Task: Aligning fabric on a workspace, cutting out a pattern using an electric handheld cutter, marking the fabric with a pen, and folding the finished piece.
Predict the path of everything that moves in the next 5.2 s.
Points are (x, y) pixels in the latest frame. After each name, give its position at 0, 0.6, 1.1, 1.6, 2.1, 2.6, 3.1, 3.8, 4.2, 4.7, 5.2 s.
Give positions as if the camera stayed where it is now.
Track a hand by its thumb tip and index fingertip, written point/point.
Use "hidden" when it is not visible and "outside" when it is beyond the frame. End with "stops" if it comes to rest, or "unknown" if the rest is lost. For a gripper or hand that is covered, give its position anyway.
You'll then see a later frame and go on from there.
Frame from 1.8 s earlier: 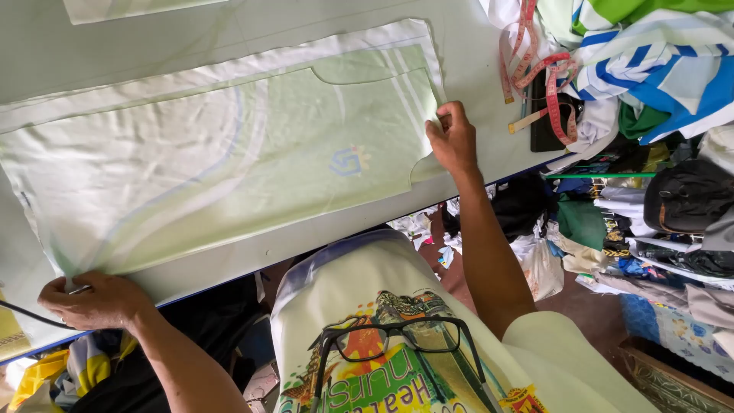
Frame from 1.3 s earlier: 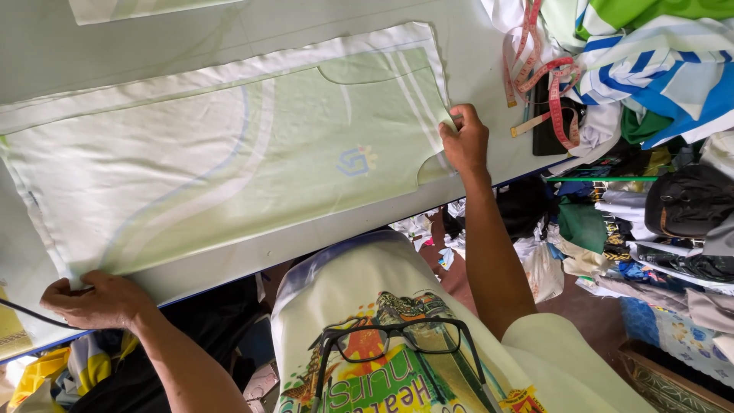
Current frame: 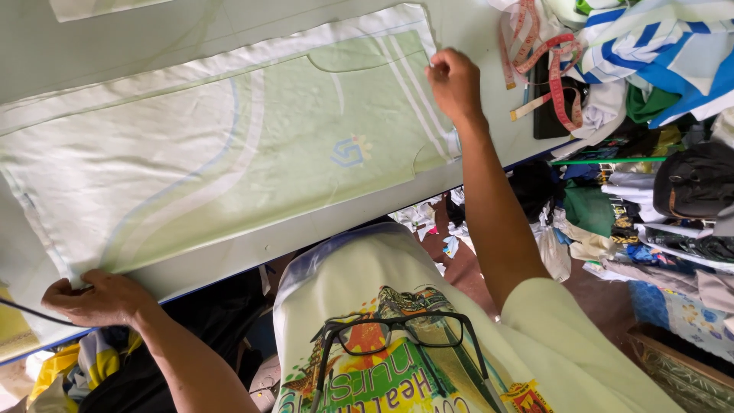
light green printed fabric panel: (235, 156) (222, 158) (215, 143) (211, 141) (210, 137) (209, 133) (212, 134) (213, 136) (218, 140) (215, 143) (240, 149)
left hand: (88, 287)/(70, 286) (112, 131)/(99, 127) (109, 122)/(97, 109) (111, 123)/(107, 117) (102, 117)/(95, 114) (103, 120)/(96, 112) (106, 121)/(99, 113) (106, 123)/(98, 114) (102, 134)/(85, 117) outside (90, 286)/(82, 283)
right hand: (432, 67)/(431, 68) (417, 57)/(424, 54) (410, 58)/(413, 48) (410, 56)/(412, 43) (407, 48)/(409, 40) (411, 48)/(417, 34) (410, 47)/(418, 34) (413, 48)/(419, 34) (417, 50)/(424, 35) (418, 51)/(424, 40) (345, 183)/(342, 172)

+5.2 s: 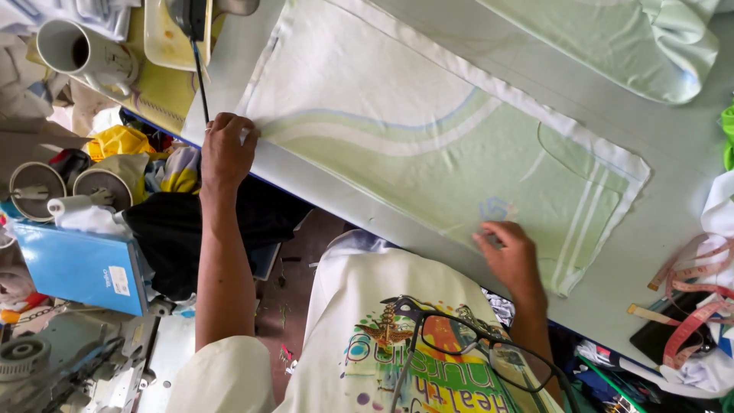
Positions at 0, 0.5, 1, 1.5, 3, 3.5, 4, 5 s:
light green printed fabric panel: (430, 143) (436, 135) (442, 136) (449, 136) (454, 124) (454, 124) (454, 124) hidden
light green printed fabric panel: (614, 40) (614, 40) (614, 40) (614, 40) outside (642, 56) (554, 123) (462, 138)
left hand: (253, 133)/(251, 127) (411, 208)/(412, 202) (426, 219)/(426, 218) (427, 220)/(425, 220) outside unknown
right hand: (475, 236)/(481, 227) (494, 260)/(494, 251) (517, 270)/(515, 263) (530, 276)/(531, 271) (594, 78)/(655, 42) unknown

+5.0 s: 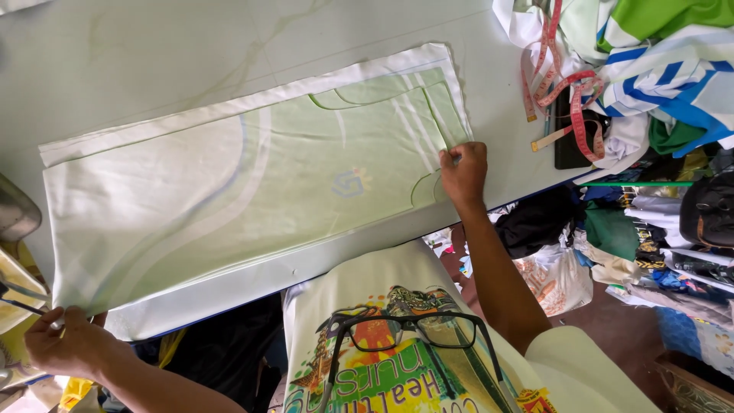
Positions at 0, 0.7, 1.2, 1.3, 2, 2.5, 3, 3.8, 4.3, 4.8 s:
light green printed fabric panel: (252, 184) (259, 182) (272, 180) (272, 180) (274, 183) (275, 186) (281, 171) (265, 186) (273, 177) (268, 169)
left hand: (77, 317)/(62, 315) (87, 312)/(64, 315) (107, 310)/(81, 312) (107, 310)/(81, 312) (115, 312)/(93, 312) (120, 308)/(102, 309) (112, 305)/(94, 307) (69, 297)/(46, 302) (116, 300)/(97, 297) (120, 292)/(100, 291)
right hand: (445, 152)/(451, 156) (456, 152)/(459, 147) (469, 151)/(473, 144) (469, 151)/(473, 145) (468, 148)/(472, 144) (469, 146)/(473, 142) (430, 168)/(432, 161) (384, 220)/(377, 221) stops

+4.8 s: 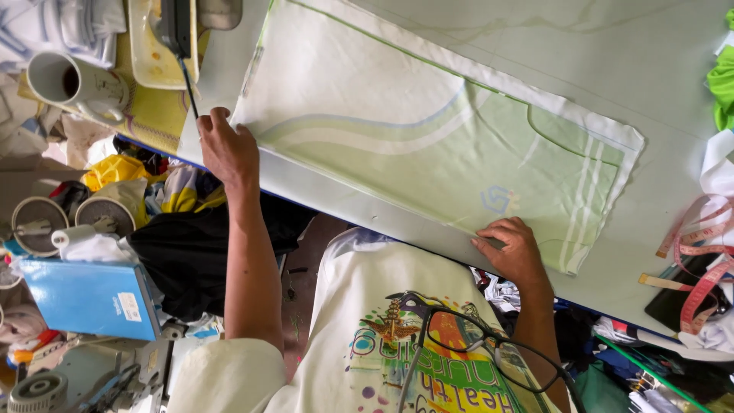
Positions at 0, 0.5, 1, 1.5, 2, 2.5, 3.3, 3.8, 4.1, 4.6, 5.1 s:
light green printed fabric panel: (427, 128) (426, 135) (422, 126) (433, 131) (432, 136) (439, 138) (434, 147) (428, 143) (410, 134) stops
left hand: (240, 130)/(231, 117) (325, 46)/(320, 37) (331, 42)/(326, 32) (449, 150)/(453, 148) (484, 232)/(484, 233) (486, 237)/(488, 238) (492, 241)/(491, 239) (380, 176)/(383, 176) (224, 126)/(220, 136) (228, 132)/(231, 135) (225, 128)/(227, 134)
right hand: (478, 237)/(478, 234) (497, 202)/(504, 189) (552, 128)/(559, 129) (600, 251)/(604, 249) (537, 264)/(540, 259) (571, 267)/(573, 269) (570, 266)/(583, 267) (557, 262)/(560, 261) (553, 266)/(557, 263) (535, 266)/(535, 265) (531, 263)/(531, 266)

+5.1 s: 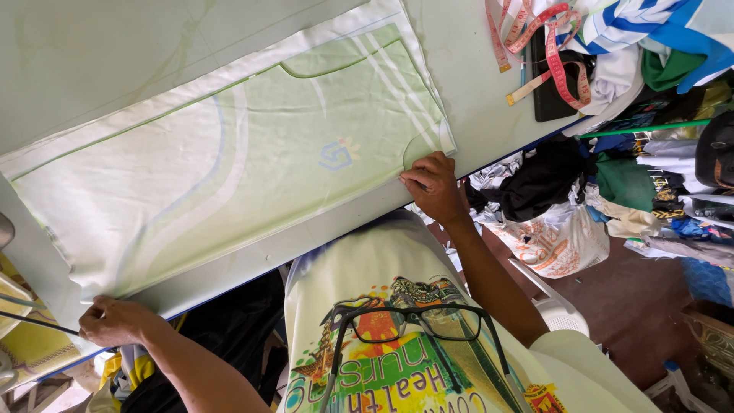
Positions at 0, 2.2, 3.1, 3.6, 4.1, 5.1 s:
electric handheld fabric cutter: hidden hidden (523, 171) (528, 171) (526, 104) (532, 98)
right hand: (404, 176)/(404, 179) (400, 216)/(399, 206) (515, 229)/(515, 229) (509, 220)/(506, 213) (518, 148)/(517, 170) (454, 146)/(460, 153)

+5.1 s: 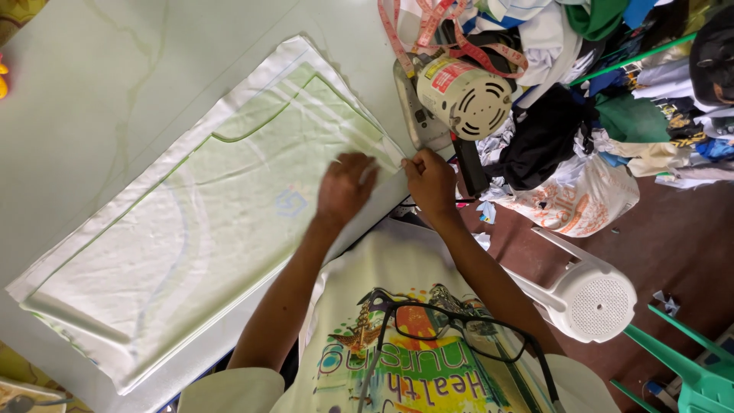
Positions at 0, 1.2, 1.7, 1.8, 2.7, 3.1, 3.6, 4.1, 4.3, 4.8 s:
electric handheld fabric cutter: (459, 99) (459, 99) (459, 99) (459, 99) (465, 213) (454, 211) (454, 206) (441, 194) (434, 190) (420, 177)
left hand: (374, 166)/(373, 157) (291, 107)/(288, 106) (332, 120)/(324, 101) (352, 135)/(341, 112) (389, 173)/(356, 122) (388, 173)/(358, 124) (388, 175)/(357, 124) (387, 175)/(356, 123) (387, 175)/(357, 123) (384, 177)/(366, 137)
right hand: (405, 161)/(413, 166) (406, 160)/(414, 165) (418, 174)/(430, 185) (441, 166)/(460, 163) (458, 243)/(470, 214) (444, 239)/(455, 209) (444, 237)/(454, 205) (430, 226)/(440, 192) (419, 219)/(423, 190) (398, 199)/(406, 192)

